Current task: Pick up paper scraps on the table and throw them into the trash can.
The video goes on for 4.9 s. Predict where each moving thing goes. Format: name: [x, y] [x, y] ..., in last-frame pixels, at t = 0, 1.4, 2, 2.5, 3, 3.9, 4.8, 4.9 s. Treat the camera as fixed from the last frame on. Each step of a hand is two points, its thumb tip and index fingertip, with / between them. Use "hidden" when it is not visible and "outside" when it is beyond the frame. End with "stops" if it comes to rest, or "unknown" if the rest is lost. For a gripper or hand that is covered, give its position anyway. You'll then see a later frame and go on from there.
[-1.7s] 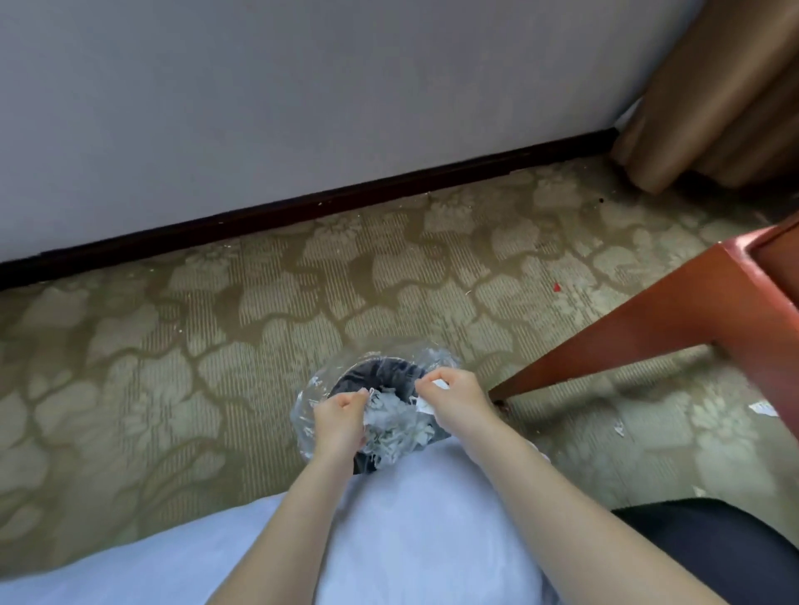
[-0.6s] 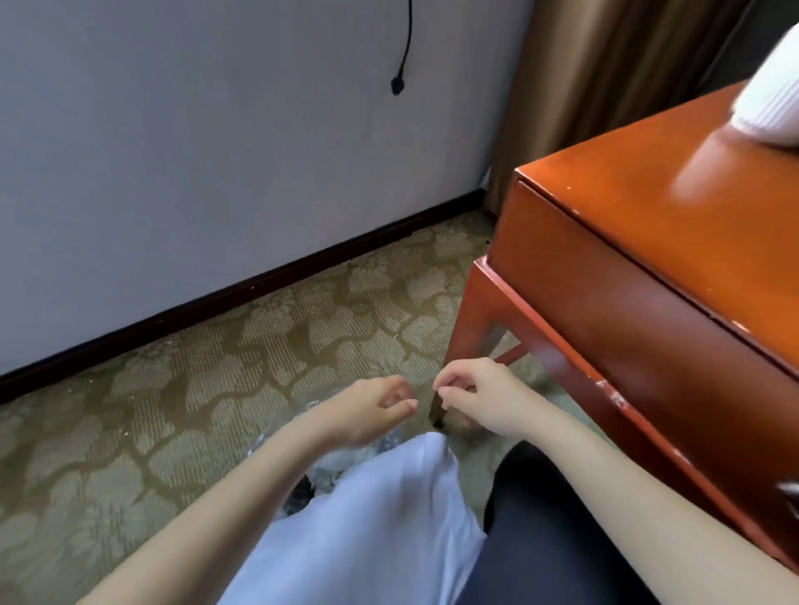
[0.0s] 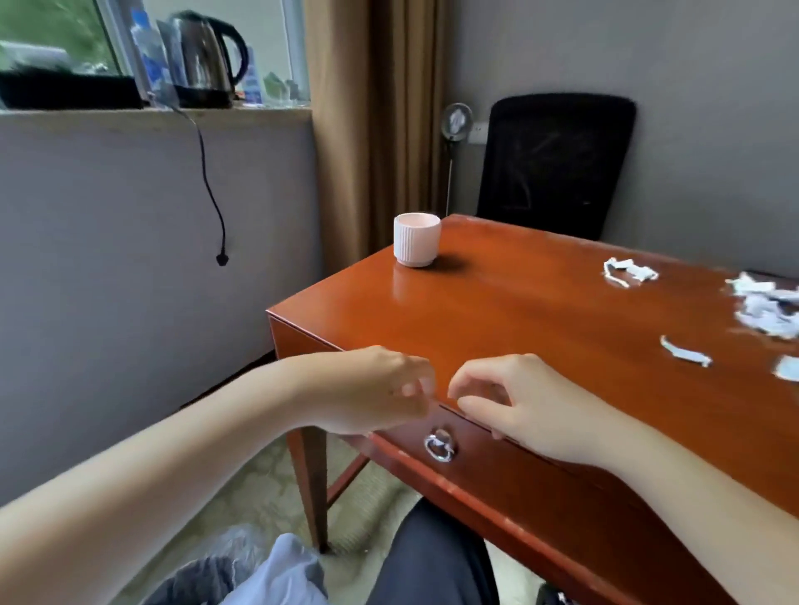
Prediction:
small bunch of white paper scraps: [629, 271] [646, 268] hidden hidden hidden [530, 288] [131, 475] [120, 496]
bunch of white paper scraps: [768, 312] [778, 297] [740, 305] [733, 311] [684, 285] [622, 248] [164, 437] [153, 459]
left hand: [437, 397]/[441, 396] [660, 274]/[627, 247] [654, 271]/[649, 273] [654, 283]/[648, 269] [644, 278]/[634, 282] [544, 259]/[523, 291] [158, 443]/[135, 481] [142, 469]/[127, 502]
right hand: [456, 396]/[448, 405] [748, 297]/[754, 303] [707, 294]/[712, 295] [686, 292]/[707, 270] [665, 284]/[672, 284] [583, 227]/[588, 249] [184, 421]/[197, 441] [176, 447]/[190, 466]

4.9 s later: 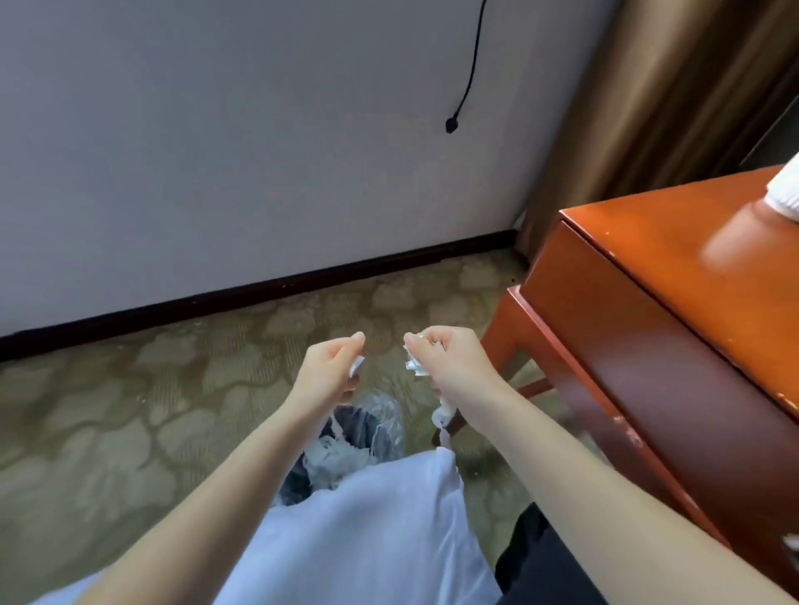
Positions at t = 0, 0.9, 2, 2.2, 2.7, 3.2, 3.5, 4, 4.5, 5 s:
small bunch of white paper scraps: [357, 367] [309, 431] hidden hidden hidden hidden hidden hidden hidden hidden
bunch of white paper scraps: [421, 363] [350, 433] hidden hidden hidden hidden hidden hidden hidden hidden
left hand: [363, 334]/[348, 363] [304, 418]/[309, 423] [482, 391]/[476, 392] [631, 389]/[611, 389] unknown
right hand: [406, 333]/[414, 361] [352, 404]/[347, 418] [522, 382]/[519, 383] [698, 389]/[681, 381] unknown

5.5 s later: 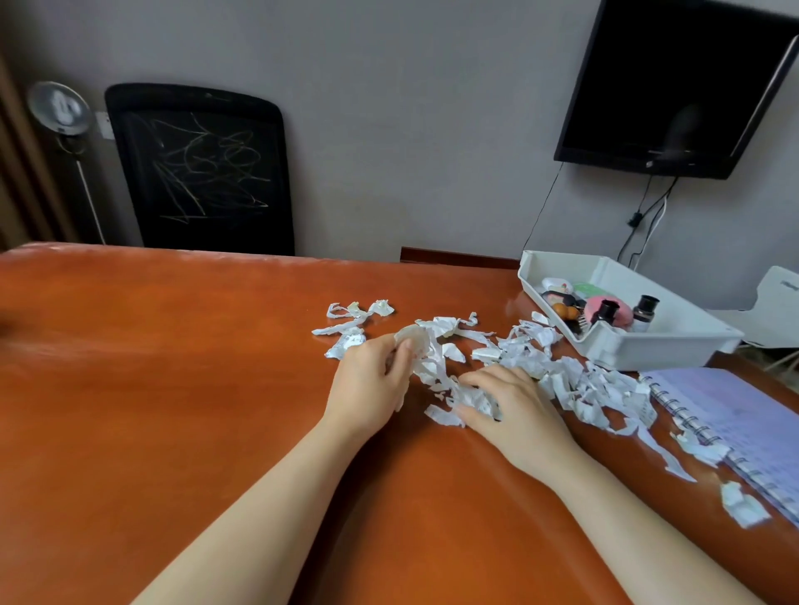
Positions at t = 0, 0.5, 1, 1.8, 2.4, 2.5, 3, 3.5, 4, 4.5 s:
bunch of torn white paper strips: [418, 349] [387, 335] [352, 354] outside hidden hidden hidden hidden hidden hidden
bunch of long white paper strips: [476, 399] [484, 385] [477, 352] [149, 239] hidden hidden hidden hidden hidden outside
left hand: [405, 338]/[396, 375] [374, 325]/[359, 365] [336, 344]/[328, 398] outside unknown
right hand: [453, 399]/[453, 369] [467, 380]/[471, 380] [455, 346]/[463, 360] [86, 202]/[109, 256] unknown

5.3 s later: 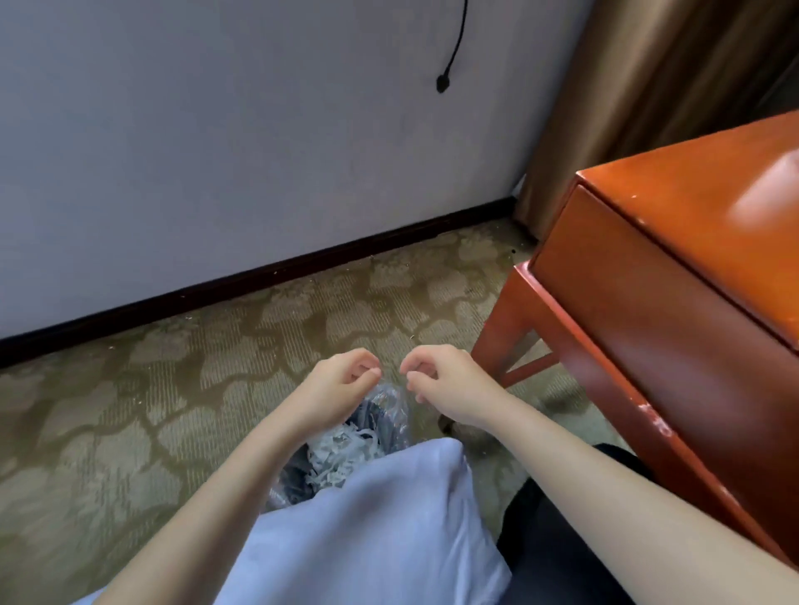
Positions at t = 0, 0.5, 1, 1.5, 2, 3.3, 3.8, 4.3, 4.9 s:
left hand: [381, 366]/[386, 370] outside unknown
right hand: [408, 372]/[397, 375] outside unknown

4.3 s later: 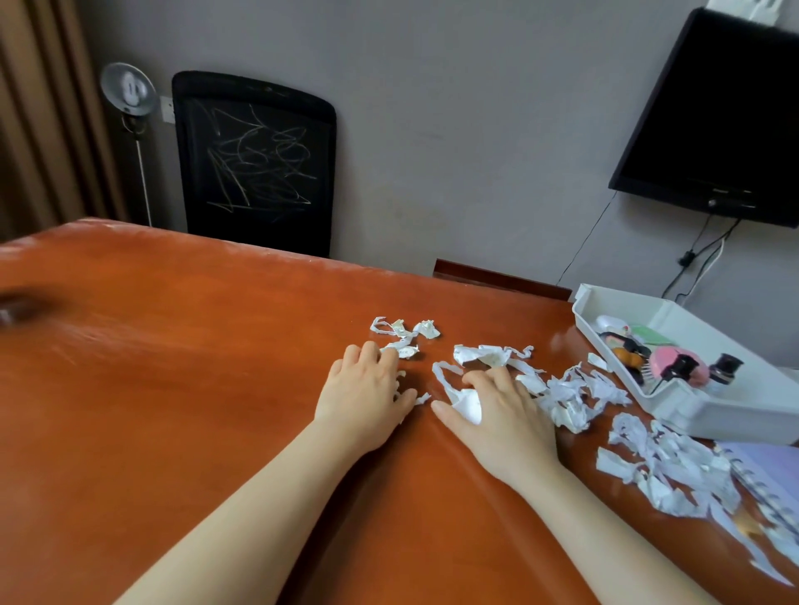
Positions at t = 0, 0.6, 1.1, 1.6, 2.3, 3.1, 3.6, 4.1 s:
small bunch of white paper scraps: [403, 388] [407, 401] [368, 395] [280, 424] hidden hidden hidden hidden
bunch of white paper scraps: [464, 399] [468, 402] [494, 395] [386, 407] hidden hidden outside hidden
left hand: [417, 378]/[397, 359] [418, 381]/[388, 400] [387, 373]/[367, 423] [300, 396]/[277, 464] unknown
right hand: [437, 398]/[462, 372] [450, 389]/[454, 391] [478, 366]/[486, 398] [358, 372]/[368, 417] unknown

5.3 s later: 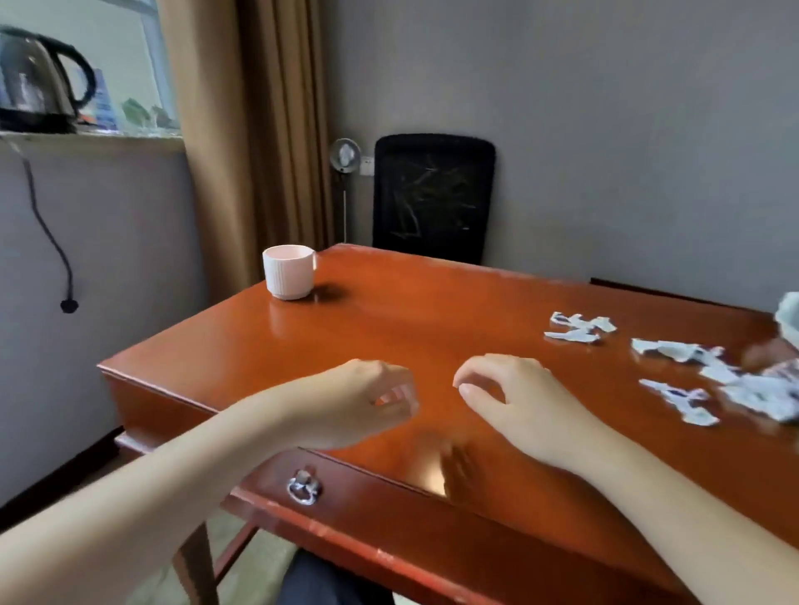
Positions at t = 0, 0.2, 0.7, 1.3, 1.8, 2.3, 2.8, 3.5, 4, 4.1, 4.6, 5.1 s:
small bunch of white paper scraps: [579, 327] [579, 327] [579, 327] [601, 324] hidden hidden hidden [579, 313] [550, 349] [537, 356] [457, 359] [466, 385]
crumpled bunch of white paper scraps: [677, 352] [677, 352] [677, 352] [648, 343] [642, 350] [642, 351] [631, 355] [639, 332] [621, 300] [606, 296] [561, 292] [552, 410]
left hand: [418, 397]/[426, 404] [534, 414]/[535, 397] [612, 368]/[588, 321] [616, 331]/[604, 307] [608, 327]/[598, 329] [605, 315]/[587, 328] [604, 311]/[588, 326] [598, 297]/[587, 321] [549, 309]/[547, 342] [536, 313]/[533, 348] [456, 310]/[452, 350] [471, 334]/[463, 368]
right hand: [459, 381]/[447, 387] [599, 405]/[587, 395] [661, 378]/[657, 381] [639, 334]/[655, 319] [625, 342]/[634, 349] [648, 319]/[657, 317] [621, 340]/[638, 331] [636, 317]/[641, 330] [625, 281]/[634, 315] [607, 272]/[611, 310] [550, 251]/[577, 293] [547, 387]/[554, 395]

